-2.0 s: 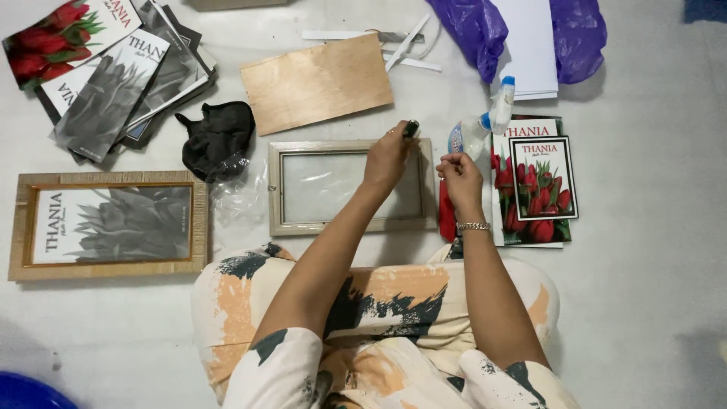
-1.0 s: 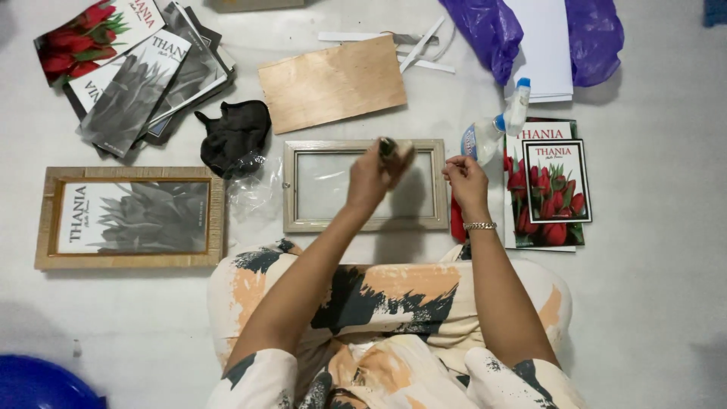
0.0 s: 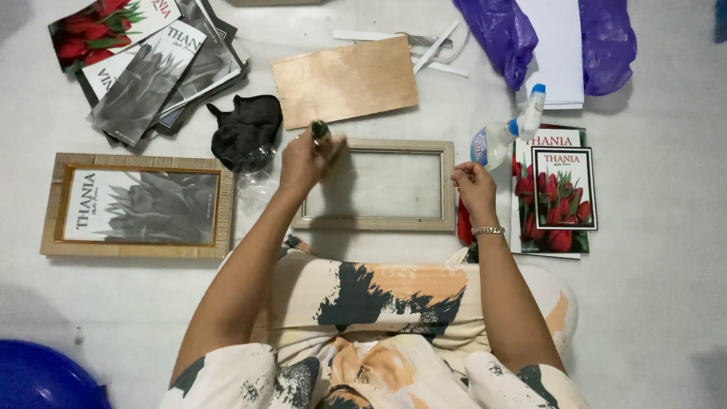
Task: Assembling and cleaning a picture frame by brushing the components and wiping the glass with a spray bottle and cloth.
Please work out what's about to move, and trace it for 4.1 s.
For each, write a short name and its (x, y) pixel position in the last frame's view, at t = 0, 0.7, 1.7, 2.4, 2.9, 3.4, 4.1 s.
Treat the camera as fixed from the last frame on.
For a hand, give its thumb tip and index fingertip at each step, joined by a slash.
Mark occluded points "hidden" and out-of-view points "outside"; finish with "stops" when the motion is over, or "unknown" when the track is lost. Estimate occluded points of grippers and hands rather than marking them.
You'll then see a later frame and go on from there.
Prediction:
wooden-handled paintbrush: (325, 141) (306, 134) (381, 175) (450, 105) (459, 114) stops
clear spray bottle with blue nozzle: (502, 135) (502, 135) (502, 135) (502, 135) (502, 135) (495, 137) (469, 208)
left hand: (332, 145)/(325, 140) (310, 134)/(306, 117) (361, 164)/(368, 170) (317, 180)/(313, 175) (322, 181)/(318, 176) (299, 173)/(297, 166) (270, 186)/(271, 182)
right hand: (457, 173)/(456, 169) (456, 175)/(455, 171) (402, 207)/(398, 177) (461, 111)/(464, 111) (455, 131)/(472, 130) (496, 119)/(519, 115) (439, 186)/(453, 189)

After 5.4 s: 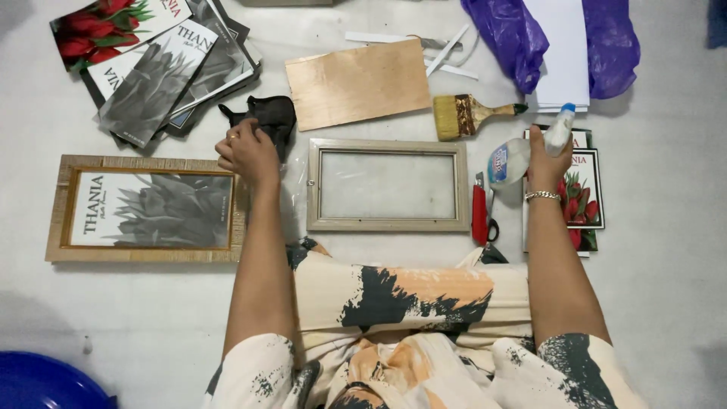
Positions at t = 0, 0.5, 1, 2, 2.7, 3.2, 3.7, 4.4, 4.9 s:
black and yellow cleaning cloth: (267, 123) (224, 89) (389, 165) (354, 181) (346, 187) (419, 190) (373, 186) (438, 196) (348, 196)
left hand: (258, 133)/(254, 126) (212, 97)/(198, 102) (376, 168)/(367, 165) (309, 208)/(305, 197) (314, 207)/(311, 188) (310, 205)/(311, 189) stops
right hand: (529, 124)/(565, 127) (502, 191)/(502, 199) (376, 202)/(391, 153) (331, 187)/(330, 172) (330, 188)/(335, 165) (417, 176)/(420, 155) (360, 180)/(363, 166) (438, 189)/(433, 177) (346, 196)/(335, 193)

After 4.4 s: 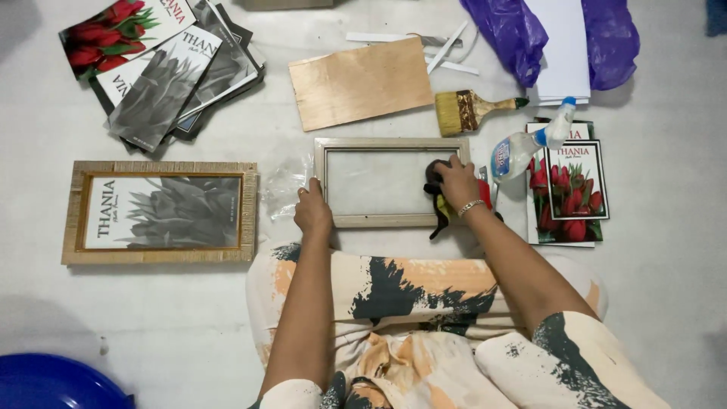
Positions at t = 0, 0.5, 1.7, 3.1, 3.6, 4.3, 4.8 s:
black and yellow cleaning cloth: (444, 191) (355, 193) (440, 190) (417, 187) (448, 184) (357, 200) (354, 178)
right hand: (444, 184)/(438, 172) (353, 193)/(342, 190) (433, 194)/(427, 199) (397, 199)/(397, 203) (445, 185)/(431, 177) (339, 212)/(333, 198) (346, 181)/(333, 177)

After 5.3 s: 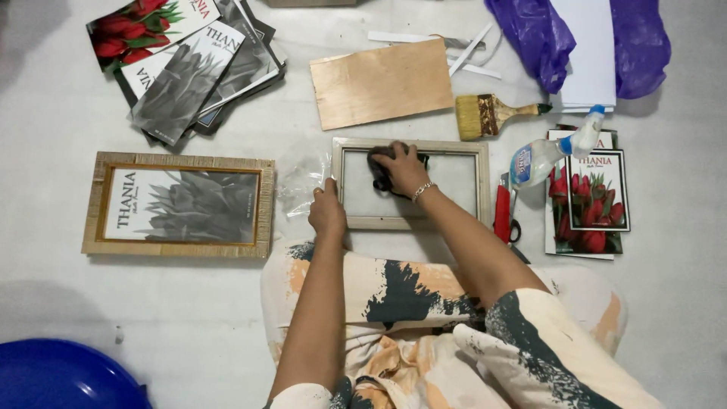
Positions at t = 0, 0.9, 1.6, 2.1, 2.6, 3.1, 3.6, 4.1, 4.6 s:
black and yellow cleaning cloth: (392, 168) (439, 213) (439, 207) (449, 207) (445, 190) (444, 180) (458, 212) (367, 205) (433, 199)
right hand: (392, 175)/(377, 160) (442, 213)/(426, 208) (441, 204)/(428, 197) (452, 198)/(452, 189) (455, 174)/(462, 173) (455, 163)/(468, 159) (460, 207)/(446, 202) (360, 199)/(349, 205) (433, 193)/(421, 186)

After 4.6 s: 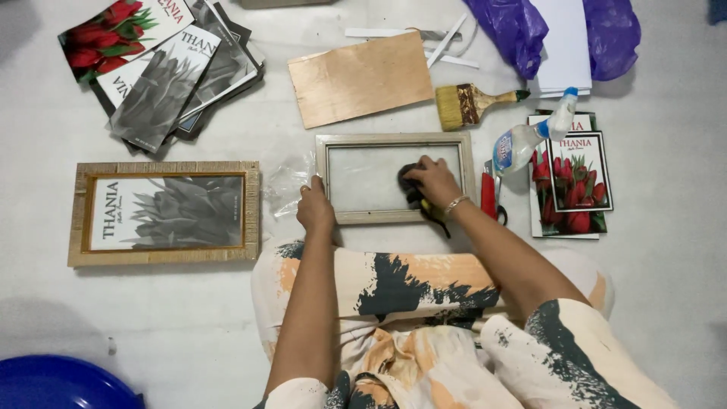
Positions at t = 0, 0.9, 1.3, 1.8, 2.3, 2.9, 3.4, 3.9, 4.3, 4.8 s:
black and yellow cleaning cloth: (420, 190) (397, 183) (346, 170) (345, 170) (443, 176) (353, 175) (403, 177) (353, 173) (374, 173) (393, 176)
right hand: (420, 184)/(408, 178) (395, 177)/(393, 156) (345, 168)/(334, 151) (341, 170)/(333, 151) (446, 166)/(448, 150) (338, 178)/(339, 154) (404, 181)/(389, 169) (350, 174)/(333, 167) (370, 175)/(356, 173) (385, 185)/(383, 197)

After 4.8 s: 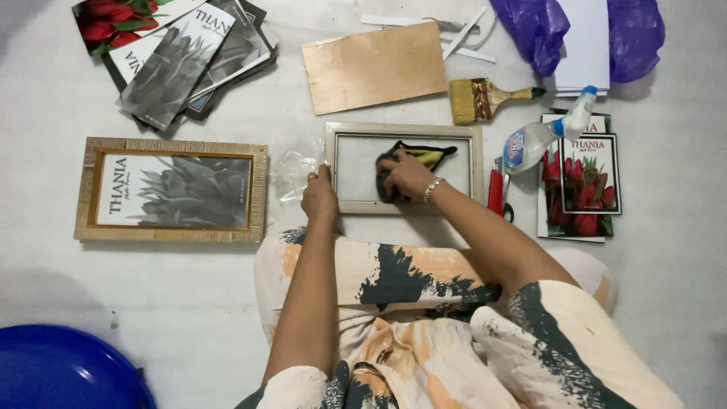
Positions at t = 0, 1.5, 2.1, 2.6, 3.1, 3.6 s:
black and yellow cleaning cloth: (403, 170) (423, 173) (458, 172) (374, 180) (432, 193) (465, 182)
right hand: (395, 179)/(392, 191) (401, 178)/(398, 184) (456, 166)/(452, 149) (354, 185)/(350, 163) (426, 188)/(420, 172) (470, 172)/(476, 156)

